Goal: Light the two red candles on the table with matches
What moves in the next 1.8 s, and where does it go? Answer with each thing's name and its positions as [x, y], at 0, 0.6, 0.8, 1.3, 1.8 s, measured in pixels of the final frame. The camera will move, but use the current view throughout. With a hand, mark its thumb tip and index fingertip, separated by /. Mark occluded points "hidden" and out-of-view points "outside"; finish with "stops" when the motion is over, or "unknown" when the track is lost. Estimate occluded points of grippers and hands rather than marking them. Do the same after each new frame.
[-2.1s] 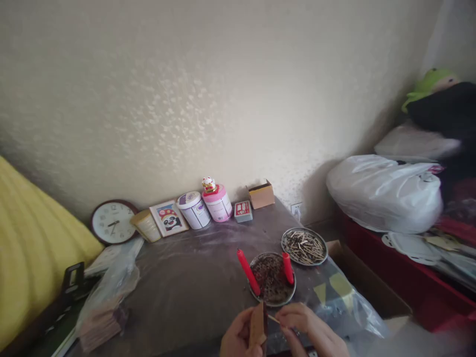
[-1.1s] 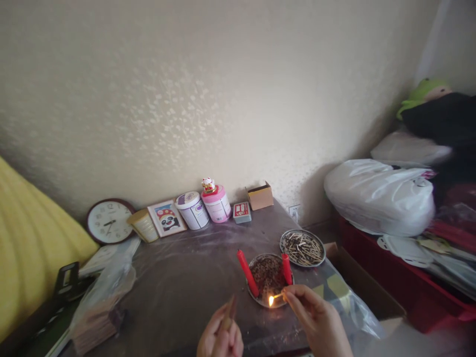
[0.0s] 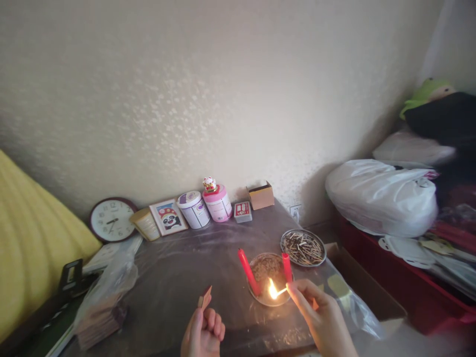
small brown matchbox: [205, 299] [203, 299] [202, 301] [198, 302] [186, 300]
wooden matchstick: [281, 292] [280, 294] [279, 297] [273, 299] [264, 296]
left hand: [199, 304]/[209, 293] [197, 305]/[206, 291] [195, 308]/[206, 295] [193, 309]/[204, 299] [181, 305]/[192, 294]
right hand: [289, 287]/[290, 303] [286, 287]/[289, 303] [284, 287]/[287, 300] [278, 290]/[280, 303] [268, 289]/[270, 296]

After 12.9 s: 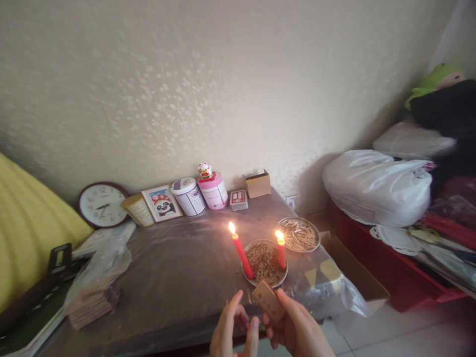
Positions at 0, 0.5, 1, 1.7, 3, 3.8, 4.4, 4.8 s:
small brown matchbox: [268, 300] [261, 304] [253, 304] [254, 306] [258, 311] [261, 314] [260, 317] [255, 313]
left hand: [249, 314]/[241, 294] [244, 310]/[243, 289] [244, 304]/[238, 301] [247, 303]/[242, 305] [261, 320]/[248, 298] [260, 323]/[252, 305] [261, 326]/[254, 301] [257, 321]/[251, 298]
right hand: [276, 288]/[264, 308] [263, 312]/[257, 298] [264, 327]/[258, 294] [265, 326]/[258, 297] [266, 298]/[263, 293] [271, 296]/[267, 295] [277, 291]/[271, 292] [278, 291]/[272, 291]

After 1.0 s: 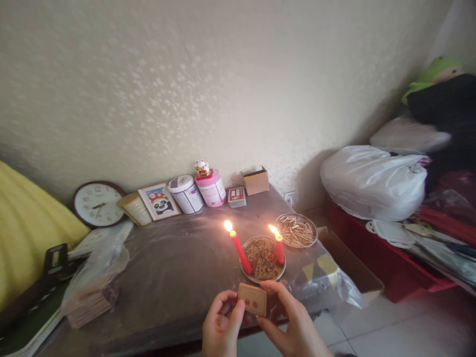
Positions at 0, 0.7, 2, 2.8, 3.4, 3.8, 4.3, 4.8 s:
small brown matchbox: [252, 299] [253, 302] [257, 306] [260, 308] [259, 311] [254, 307] stops
left hand: [242, 299]/[237, 297] [246, 299]/[241, 301] [260, 315]/[247, 293] [258, 318]/[251, 300] [260, 320]/[253, 297] [256, 315]/[249, 293] [258, 312]/[246, 291] [257, 311]/[247, 289]
right hand: [263, 321]/[257, 289] [264, 320]/[256, 292] [264, 293]/[262, 289] [270, 291]/[265, 291] [275, 286]/[269, 287] [276, 286]/[271, 286] [278, 301]/[272, 307] [276, 302]/[268, 311]

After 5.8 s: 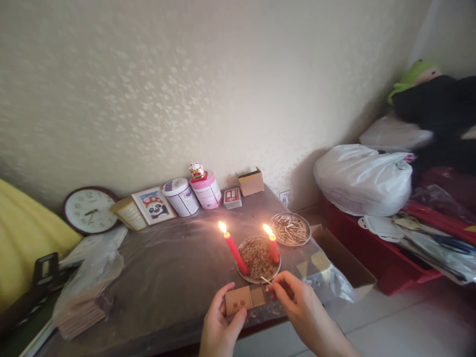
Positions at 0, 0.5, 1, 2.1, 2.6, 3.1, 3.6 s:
small brown matchbox: [239, 300] [241, 301] [244, 303] [246, 302] [253, 307] [254, 305] [252, 301]
wooden matchstick: [266, 281] [265, 281] [260, 287] [261, 287] [253, 305] [261, 287] [265, 280]
left hand: [244, 303]/[233, 285] [242, 302]/[234, 285] [248, 306]/[239, 286] [249, 304]/[249, 299] [238, 295]/[261, 302] [239, 301]/[256, 303] [251, 318]/[239, 287]
right hand: [274, 282]/[275, 296] [272, 282]/[271, 298] [267, 287]/[267, 301] [266, 285]/[262, 296] [259, 302]/[261, 317] [266, 285]/[264, 296] [274, 288]/[273, 289]

